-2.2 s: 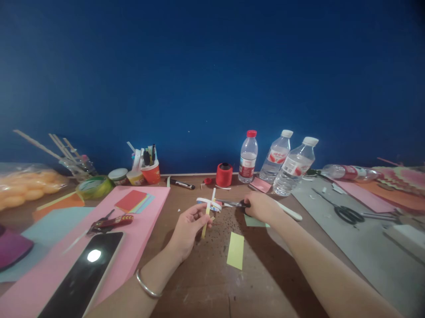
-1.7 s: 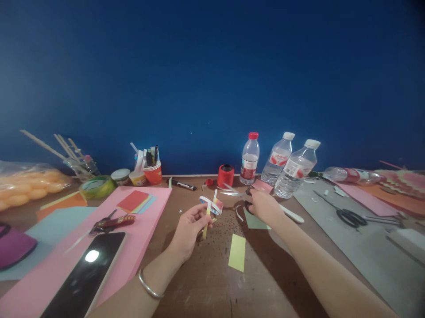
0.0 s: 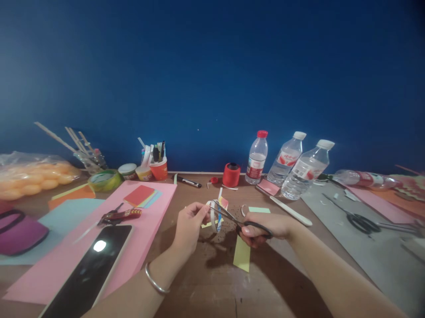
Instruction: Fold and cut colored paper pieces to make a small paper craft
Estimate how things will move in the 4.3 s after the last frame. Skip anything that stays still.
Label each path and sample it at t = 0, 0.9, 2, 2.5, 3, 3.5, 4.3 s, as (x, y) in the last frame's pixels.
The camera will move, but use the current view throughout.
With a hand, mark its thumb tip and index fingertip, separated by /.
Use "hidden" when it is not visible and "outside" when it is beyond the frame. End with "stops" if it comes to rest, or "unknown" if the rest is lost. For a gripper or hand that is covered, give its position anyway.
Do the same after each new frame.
black-handled scissors: (239, 223) (228, 225) stops
thin white tape roll: (216, 217) (221, 226) stops
right hand: (244, 231)/(254, 244) (227, 235)/(240, 246) (222, 235)/(238, 245) (222, 234)/(238, 246) (222, 234)/(239, 247) stops

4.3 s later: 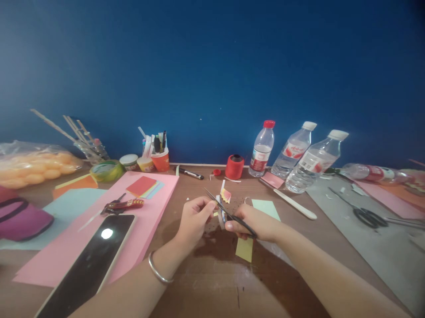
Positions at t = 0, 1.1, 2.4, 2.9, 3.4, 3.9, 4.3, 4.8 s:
black-handled scissors: (230, 216) (234, 216) (257, 193) (248, 192) (245, 190) stops
thin white tape roll: (222, 217) hidden (206, 196) stops
pink paper square: (272, 180) (272, 180) (272, 180) (272, 180) (273, 178) (273, 179) (247, 182) (225, 211)
left hand: (215, 202)/(216, 211) (225, 210)/(227, 219) (208, 198)/(210, 203) (216, 206)/(217, 203) (216, 209)/(218, 205) (217, 212)/(221, 209) (216, 207)/(217, 197) (221, 207)/(223, 206)
right hand: (224, 228)/(244, 238) (235, 211)/(231, 234) (254, 195)/(257, 186) (252, 195)/(252, 184) (275, 186)/(271, 190) (272, 186)/(271, 191) (254, 183)/(253, 183) (226, 206)/(225, 203)

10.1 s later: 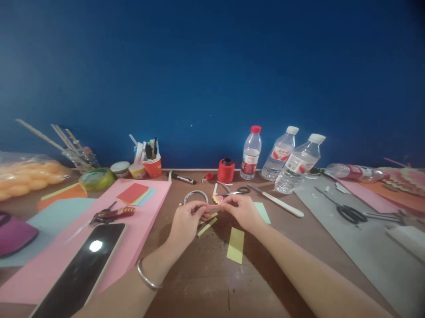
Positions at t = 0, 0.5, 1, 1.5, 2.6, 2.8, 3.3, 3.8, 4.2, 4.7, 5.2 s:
narrow yellow paper strip: (207, 227) (207, 227) (207, 227) (207, 227) (207, 227) (207, 227) (207, 227) (207, 227) (206, 236) (207, 225) (208, 218)
pink paper square: (213, 208) (216, 203) (219, 206) (218, 204) (213, 204) (211, 205) (209, 204) (205, 204) (207, 205) (227, 251) (221, 258)
yellow paper rectangle: (236, 246) (236, 246) (236, 246) (236, 246) (236, 246) (236, 246) (236, 246) (234, 224) (233, 226) stops
left hand: (206, 208)/(209, 207) (207, 205)/(206, 204) (210, 207)/(211, 208) (214, 211)/(212, 208) (205, 205)/(206, 208) (202, 204)/(203, 207) (200, 203)/(202, 205) (199, 201)/(201, 204) (200, 202)/(202, 205) (217, 233)/(223, 239) (194, 213)/(201, 210)
right hand: (223, 204)/(224, 209) (226, 203)/(221, 199) (217, 211)/(215, 205) (217, 209)/(214, 202) (223, 202)/(222, 198) (224, 202)/(224, 197) (224, 215)/(226, 208) (232, 205)/(230, 203) (212, 231)/(210, 230) (232, 197)/(228, 197) (223, 207)/(219, 206)

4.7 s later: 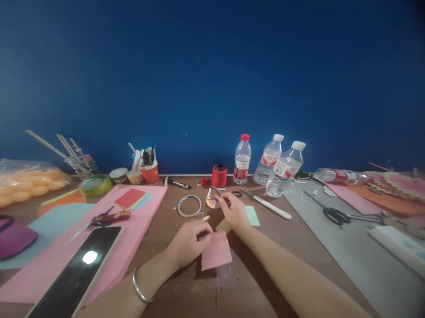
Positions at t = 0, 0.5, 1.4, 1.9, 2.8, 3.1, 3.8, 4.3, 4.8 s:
thin white tape roll: (189, 206) (190, 206) (186, 198) (177, 191) (184, 204) stops
narrow yellow paper strip: (199, 229) (200, 221) (196, 220) (192, 218) hidden hidden hidden hidden hidden
short yellow paper strip: (205, 218) hidden hidden hidden hidden (204, 208) (206, 213) (204, 212) (202, 212)
pink paper square: (216, 251) (210, 258) stops
left hand: (207, 234)/(212, 240) (187, 217)/(194, 213) (193, 207)/(195, 207) (185, 204)/(188, 201) (197, 211)/(200, 209) (203, 214)/(204, 217) stops
right hand: (223, 200)/(219, 201) (214, 211)/(211, 209) (214, 206)/(215, 204) (213, 211)/(211, 208) (214, 208)/(212, 204) (213, 211)/(211, 210) (207, 216)/(206, 210) (211, 216)/(207, 217) (207, 217)/(205, 215)

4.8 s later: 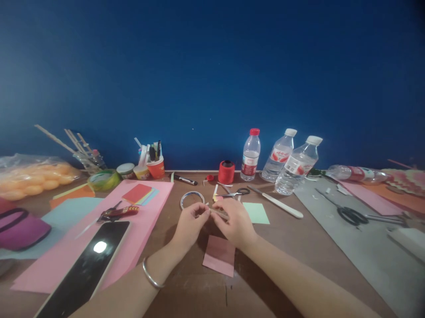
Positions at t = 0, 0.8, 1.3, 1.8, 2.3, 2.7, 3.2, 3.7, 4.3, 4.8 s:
right hand: (216, 214)/(214, 211) (217, 212)/(217, 217) (216, 212)/(217, 217) (216, 211)/(216, 217) (216, 212)/(216, 217) (216, 213)/(215, 217) (218, 212)/(215, 210) (217, 221)/(217, 223) (216, 225)/(220, 227) (220, 226)/(219, 224)

